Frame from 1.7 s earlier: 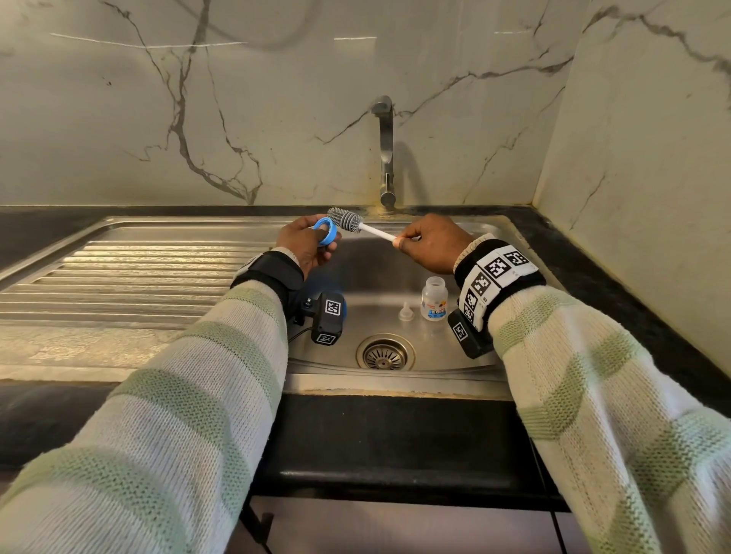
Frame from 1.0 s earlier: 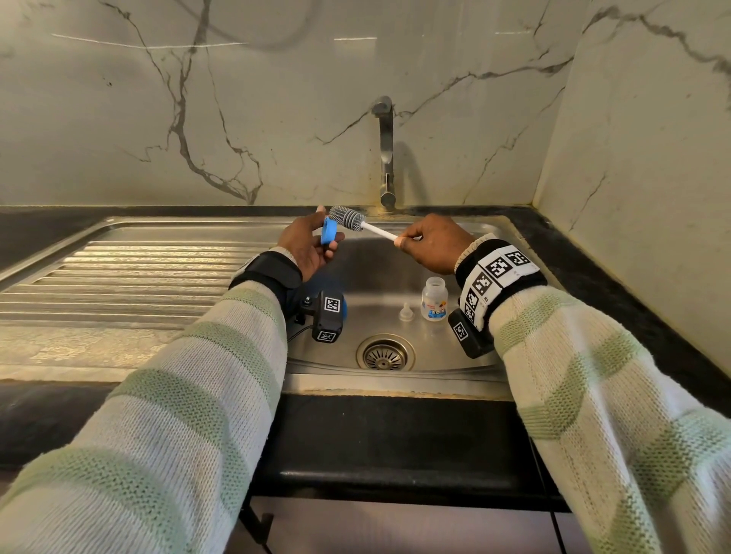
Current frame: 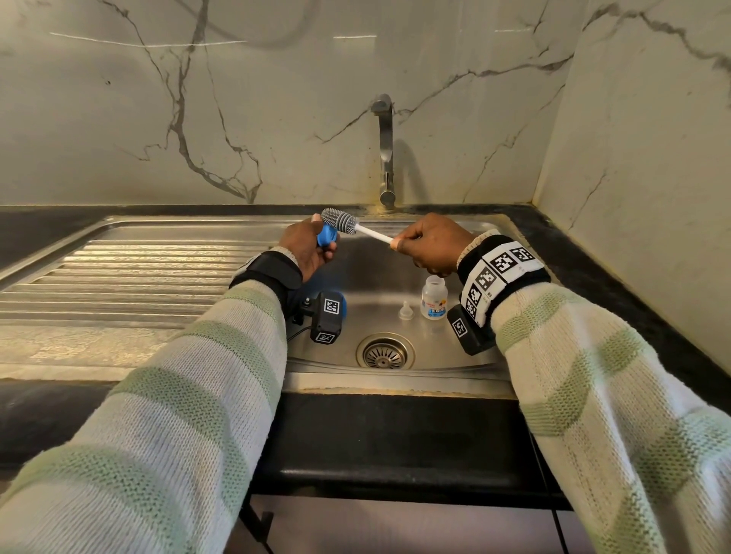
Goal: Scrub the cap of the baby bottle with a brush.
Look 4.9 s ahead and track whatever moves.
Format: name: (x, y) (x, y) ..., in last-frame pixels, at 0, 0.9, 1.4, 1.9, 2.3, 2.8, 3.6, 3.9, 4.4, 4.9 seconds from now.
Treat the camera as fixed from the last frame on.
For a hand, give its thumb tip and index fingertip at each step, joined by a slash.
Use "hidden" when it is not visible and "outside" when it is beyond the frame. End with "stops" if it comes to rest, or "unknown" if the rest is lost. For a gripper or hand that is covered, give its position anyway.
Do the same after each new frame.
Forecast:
bottle brush with grey bristles: (369, 232) (373, 233) (376, 233) (374, 234) (374, 236) (372, 237) (377, 236) (376, 236) (376, 237) (379, 244)
left hand: (316, 217)/(330, 226) (321, 221)/(335, 225) (324, 219)/(336, 232) (324, 217)/(338, 233) (329, 226)/(337, 233) (328, 226)/(339, 239) (328, 227)/(339, 234) (321, 221)/(335, 231) (320, 227)/(337, 225) (318, 215)/(329, 227)
right hand: (394, 239)/(397, 253) (397, 241)/(399, 255) (397, 242)/(399, 252) (398, 242)/(398, 251) (397, 244)/(396, 250) (396, 246)/(395, 253) (400, 245)/(400, 253) (399, 244)/(399, 253) (401, 245)/(399, 253) (405, 251)/(405, 258)

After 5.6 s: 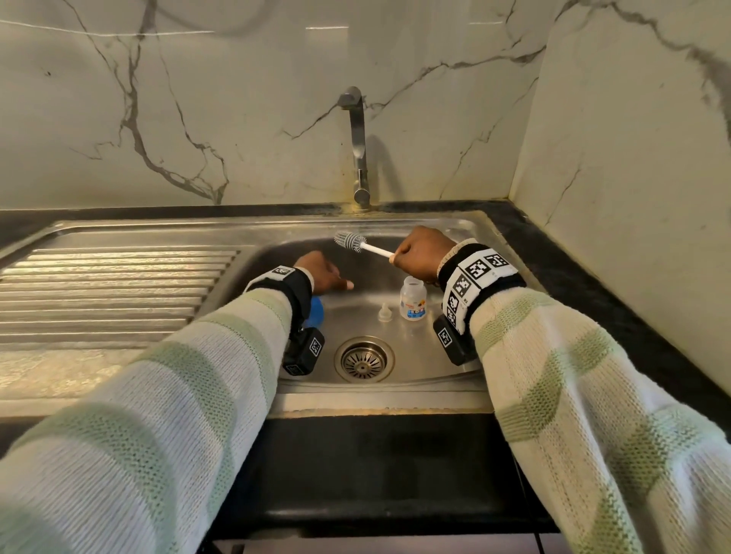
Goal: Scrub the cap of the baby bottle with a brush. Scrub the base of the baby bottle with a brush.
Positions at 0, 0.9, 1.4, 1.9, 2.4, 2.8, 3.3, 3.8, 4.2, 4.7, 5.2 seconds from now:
bottle brush with grey bristles: (375, 249) (370, 257) (371, 254) (352, 245) (341, 243) (351, 254) (355, 245) (356, 230) (349, 239) (364, 232) (348, 237)
blue domed bottle cap: (314, 311) hidden hidden (297, 234) (289, 244) (306, 249) (316, 239) (313, 226) (304, 232) (323, 229) (294, 235)
left hand: (352, 286)/(338, 287) (358, 311)/(348, 296) (325, 291)/(316, 282) (300, 228)/(303, 233) (299, 223)/(307, 244) (314, 235)/(317, 232) (320, 223)/(321, 228) (313, 209)/(315, 221) (307, 210)/(312, 226) (327, 212)/(326, 226) (304, 211)/(311, 233)
right hand: (390, 258)/(397, 268) (388, 263)/(394, 275) (388, 261)/(393, 272) (375, 250)/(378, 253) (369, 246)/(364, 238) (373, 254)/(372, 253) (374, 246)/(373, 247) (377, 234)/(375, 234) (373, 243)/(371, 238) (385, 236)/(385, 236) (377, 241)/(374, 233)

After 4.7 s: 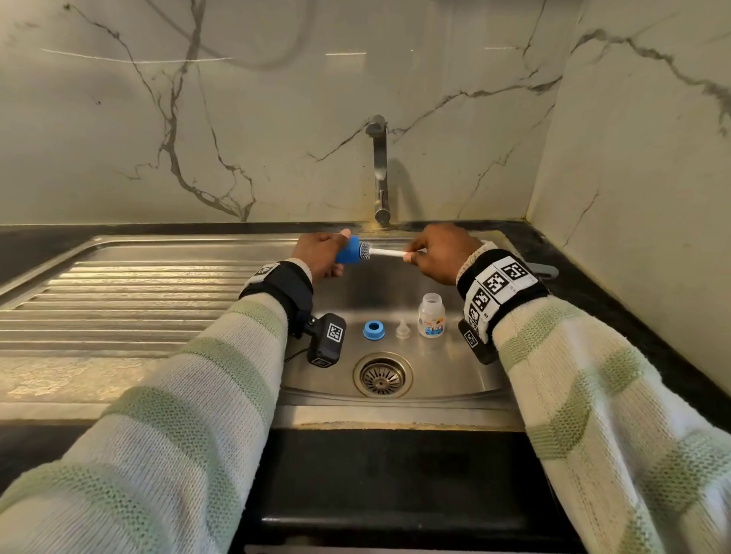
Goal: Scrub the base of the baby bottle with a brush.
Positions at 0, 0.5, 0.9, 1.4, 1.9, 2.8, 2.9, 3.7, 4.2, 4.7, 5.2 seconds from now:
bottle brush with grey bristles: (385, 252) (370, 257) (372, 267) (370, 261) (383, 257) (376, 265) (387, 267) (373, 247) (369, 257) (363, 266) (356, 259)
blue domed bottle cap: (348, 250) (329, 253) (328, 258) (322, 250) (327, 252) (326, 255) (322, 252) (317, 251) (315, 258) (316, 247) (308, 239)
left hand: (349, 233)/(347, 246) (327, 232)/(333, 252) (327, 239)/(331, 243) (321, 235)/(329, 239) (327, 237)/(332, 241) (323, 238)/(327, 244) (319, 236)/(321, 242) (312, 242)/(319, 243) (308, 246)/(319, 248) (306, 239)/(321, 242) (300, 224)/(313, 233)
right hand: (405, 257)/(405, 256) (398, 262)/(394, 253) (397, 270)/(395, 265) (397, 265)/(394, 262) (406, 259)/(406, 256) (402, 267)/(400, 266) (411, 268)/(411, 267) (398, 254)/(398, 251) (398, 263)/(395, 259) (391, 269)/(389, 265) (386, 264)/(382, 258)

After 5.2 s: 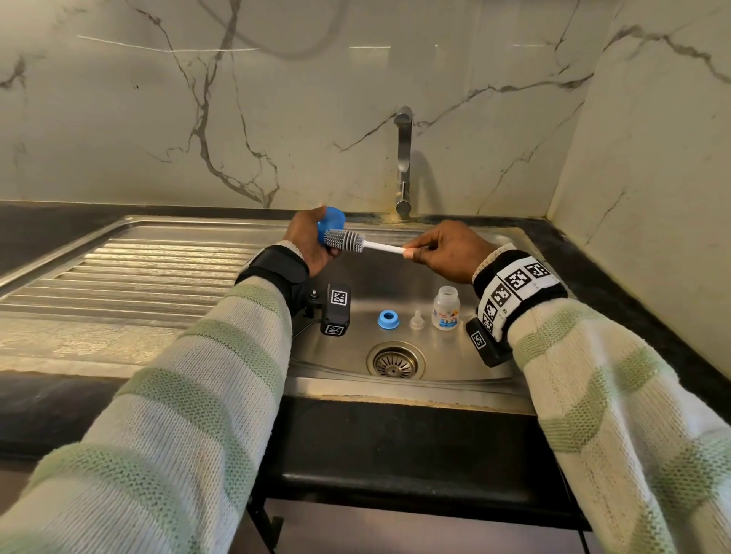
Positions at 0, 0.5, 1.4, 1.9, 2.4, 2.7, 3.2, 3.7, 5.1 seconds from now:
bottle brush with grey bristles: (378, 246) (391, 222) (383, 242) (381, 247) (385, 232) (388, 235) (385, 232) (386, 237) (382, 239)
right hand: (407, 251)/(403, 246) (416, 235)/(412, 231) (410, 245)/(407, 243) (409, 250)/(405, 247) (409, 243)/(407, 242) stops

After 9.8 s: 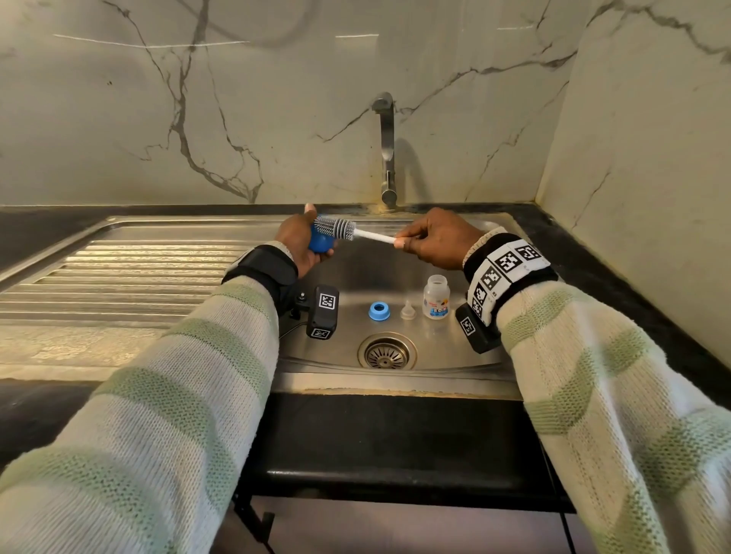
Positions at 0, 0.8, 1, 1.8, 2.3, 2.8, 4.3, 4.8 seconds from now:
bottle brush with grey bristles: (369, 235) (367, 230) (370, 233) (376, 225) (378, 222) (378, 223) (367, 238) (375, 238)
blue domed bottle cap: (321, 236) (320, 238) (323, 237) (325, 236) (324, 231) (324, 230) (320, 225) (320, 220)

